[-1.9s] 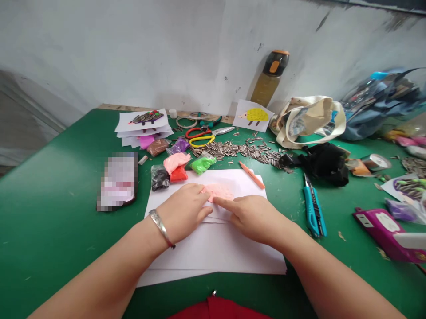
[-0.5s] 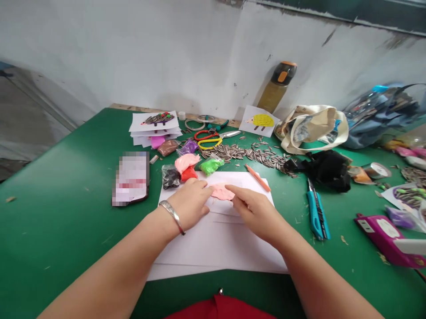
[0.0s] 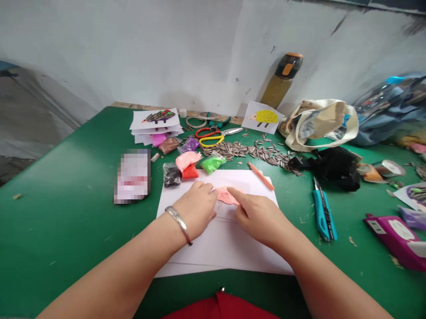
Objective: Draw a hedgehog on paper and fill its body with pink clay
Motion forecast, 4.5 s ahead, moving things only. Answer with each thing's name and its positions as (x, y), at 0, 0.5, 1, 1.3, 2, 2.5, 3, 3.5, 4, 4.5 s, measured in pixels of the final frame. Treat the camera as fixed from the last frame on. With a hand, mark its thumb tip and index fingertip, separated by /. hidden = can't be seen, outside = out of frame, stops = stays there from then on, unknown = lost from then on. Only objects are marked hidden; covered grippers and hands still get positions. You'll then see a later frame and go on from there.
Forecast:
left hand: (215, 210)/(214, 204) (215, 216)/(215, 203) (214, 214)/(215, 204) (212, 214)/(212, 204) (211, 204)/(206, 205) (211, 204)/(205, 206) stops
right hand: (240, 206)/(227, 193) (239, 209)/(223, 198) (240, 212)/(223, 197) (238, 214)/(220, 197) (233, 215)/(215, 194) (233, 213)/(214, 194) (232, 213)/(214, 198) (229, 211)/(214, 197) (232, 214)/(213, 194) (232, 209)/(217, 188)

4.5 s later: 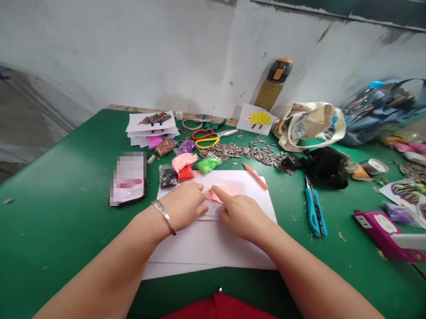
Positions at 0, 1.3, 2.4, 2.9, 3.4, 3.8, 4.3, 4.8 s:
flattened piece of pink clay: (224, 193) (224, 193) (224, 192) (228, 197) (231, 198) (227, 194) (223, 192) (223, 193)
small white paper with hedgehog outline: (223, 198) (223, 198) (223, 198) (226, 202) (230, 203) (227, 198) (221, 199) (221, 199)
left hand: (206, 205)/(200, 209) (207, 205)/(200, 209) (206, 204)/(202, 206) (211, 204)/(212, 190) (221, 203)/(220, 194) (217, 201)/(210, 197) (211, 197)/(206, 199) (212, 197)/(210, 193)
right hand: (228, 209)/(212, 189) (224, 210)/(209, 199) (224, 208)/(208, 195) (236, 211)/(218, 193) (258, 187)/(246, 180) (254, 184)/(250, 192) (237, 218)/(231, 226) (228, 220)/(219, 218)

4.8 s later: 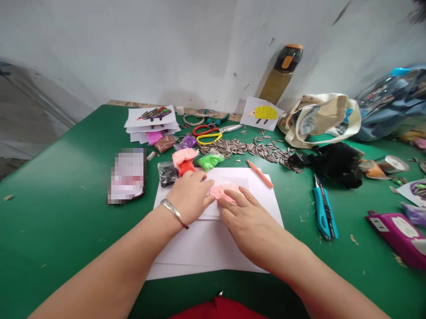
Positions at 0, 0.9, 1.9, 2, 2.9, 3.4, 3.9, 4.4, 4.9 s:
left hand: (214, 195)/(211, 191) (211, 194)/(209, 193) (206, 193)/(209, 192) (205, 193)/(208, 192) (206, 193)/(210, 191) (201, 192)/(210, 192) (202, 194)/(210, 193) (198, 192)/(208, 193) (197, 194)/(208, 193)
right hand: (230, 220)/(221, 218) (228, 214)/(222, 218) (223, 212)/(217, 216) (223, 211)/(218, 216) (225, 205)/(215, 205) (224, 204)/(216, 207) (225, 211)/(217, 214) (229, 210)/(218, 210) (226, 213)/(216, 214)

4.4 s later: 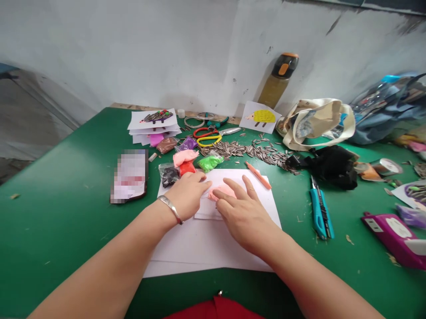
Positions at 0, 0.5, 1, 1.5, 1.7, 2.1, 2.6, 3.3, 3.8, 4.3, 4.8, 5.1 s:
left hand: (198, 193)/(208, 194) (197, 194)/(207, 194) (198, 195)/(208, 194) (198, 195)/(208, 194) (197, 195)/(208, 194) (207, 190)/(205, 196) (212, 190)/(209, 188) (215, 189)/(213, 183) (214, 188)/(213, 182) (216, 188)/(212, 182) (210, 184)/(212, 188) (216, 195)/(214, 200)
right hand: (228, 210)/(217, 210) (225, 213)/(215, 214) (223, 207)/(216, 210) (226, 209)/(217, 212) (224, 210)/(216, 214) (232, 194)/(227, 199) (238, 190)/(234, 197) (229, 207)/(218, 206) (228, 208)/(216, 206) (231, 207)/(220, 206) (238, 201)/(236, 208) (234, 205)/(226, 206)

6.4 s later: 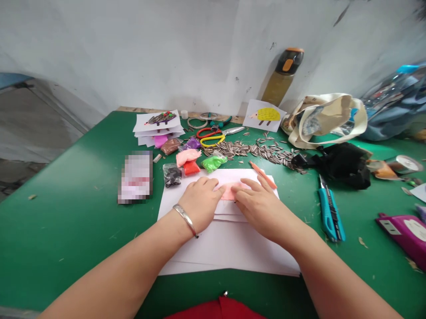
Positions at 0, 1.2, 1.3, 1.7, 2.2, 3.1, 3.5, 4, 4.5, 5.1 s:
right hand: (243, 201)/(239, 206) (239, 201)/(232, 204) (238, 201)/(232, 202) (239, 201)/(231, 204) (248, 191)/(243, 195) (241, 194)/(235, 197) (238, 194)/(230, 196) (242, 191)/(236, 195) (250, 187)/(245, 192) (243, 193)/(241, 203)

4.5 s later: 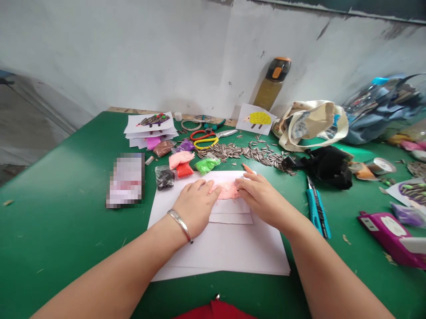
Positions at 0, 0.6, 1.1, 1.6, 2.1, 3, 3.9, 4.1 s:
left hand: (207, 200)/(221, 190) (206, 203)/(220, 193) (207, 201)/(221, 189) (205, 202)/(220, 186) (203, 192)/(210, 194) (209, 199)/(207, 198) (200, 201)/(212, 193) (200, 203)/(215, 188)
right hand: (242, 189)/(237, 194) (236, 195)/(233, 205) (236, 195)/(234, 204) (239, 192)/(236, 200) (241, 183)/(234, 189) (238, 188)/(232, 193) stops

